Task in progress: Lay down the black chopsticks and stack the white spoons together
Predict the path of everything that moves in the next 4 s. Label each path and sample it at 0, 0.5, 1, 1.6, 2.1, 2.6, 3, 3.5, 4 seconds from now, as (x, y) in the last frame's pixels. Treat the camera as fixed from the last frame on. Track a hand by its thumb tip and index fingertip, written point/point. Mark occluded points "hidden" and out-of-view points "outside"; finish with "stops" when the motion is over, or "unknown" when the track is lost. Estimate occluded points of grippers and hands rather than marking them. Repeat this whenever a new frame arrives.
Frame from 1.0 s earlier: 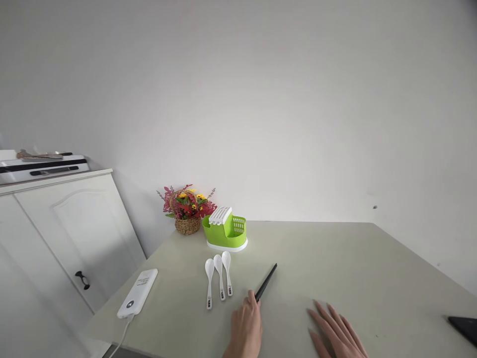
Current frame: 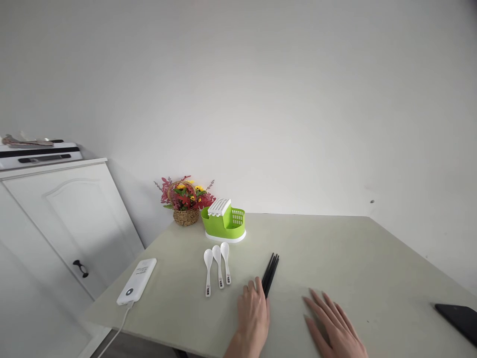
bunch of black chopsticks: (268, 281) (264, 292) stops
white spoon: (208, 271) (208, 271) (208, 262) (217, 256) (212, 259) (211, 259) (211, 255) (215, 252) (216, 252)
left hand: (261, 299)/(257, 280) (231, 284)/(222, 277) (225, 269)/(210, 269) (224, 266)/(220, 265) (217, 268)/(218, 266) (218, 268)/(217, 266) (216, 268)/(218, 262) (213, 270)/(217, 254) (211, 270)/(215, 255)

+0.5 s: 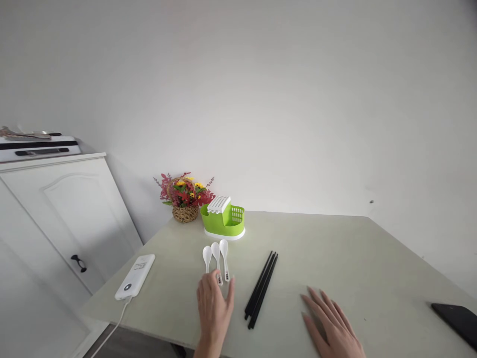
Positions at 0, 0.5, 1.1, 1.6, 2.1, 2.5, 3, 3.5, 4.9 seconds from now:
white spoon: (207, 266) (207, 259) (216, 254) (211, 256) (210, 256) (210, 251) (214, 249) (215, 249) (211, 257)
left hand: (230, 281)/(221, 274) (224, 266)/(209, 266) (223, 263)/(219, 262) (216, 265)/(217, 263) (216, 265)/(215, 263) (215, 265)/(217, 258) (212, 266)/(216, 251) (210, 267)/(214, 252) (215, 271)/(219, 261)

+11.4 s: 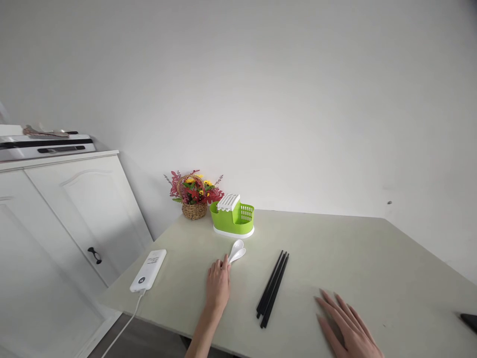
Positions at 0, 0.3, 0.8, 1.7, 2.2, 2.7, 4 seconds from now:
white spoon: (233, 253) (233, 253) (235, 253) (235, 253) (237, 254) (240, 254) (245, 260)
white spoon: (234, 257) (234, 257) (235, 256) (235, 259) (238, 260) (242, 260) (243, 266)
white spoon: (235, 259) (235, 259) (236, 258) (236, 264) (238, 264) (242, 264) (243, 269)
left hand: (227, 266)/(228, 256) (226, 267)/(228, 257) (224, 269)/(228, 257) (222, 271)/(229, 261) (226, 269)/(232, 259) (235, 268)/(234, 261) (236, 272)/(239, 267)

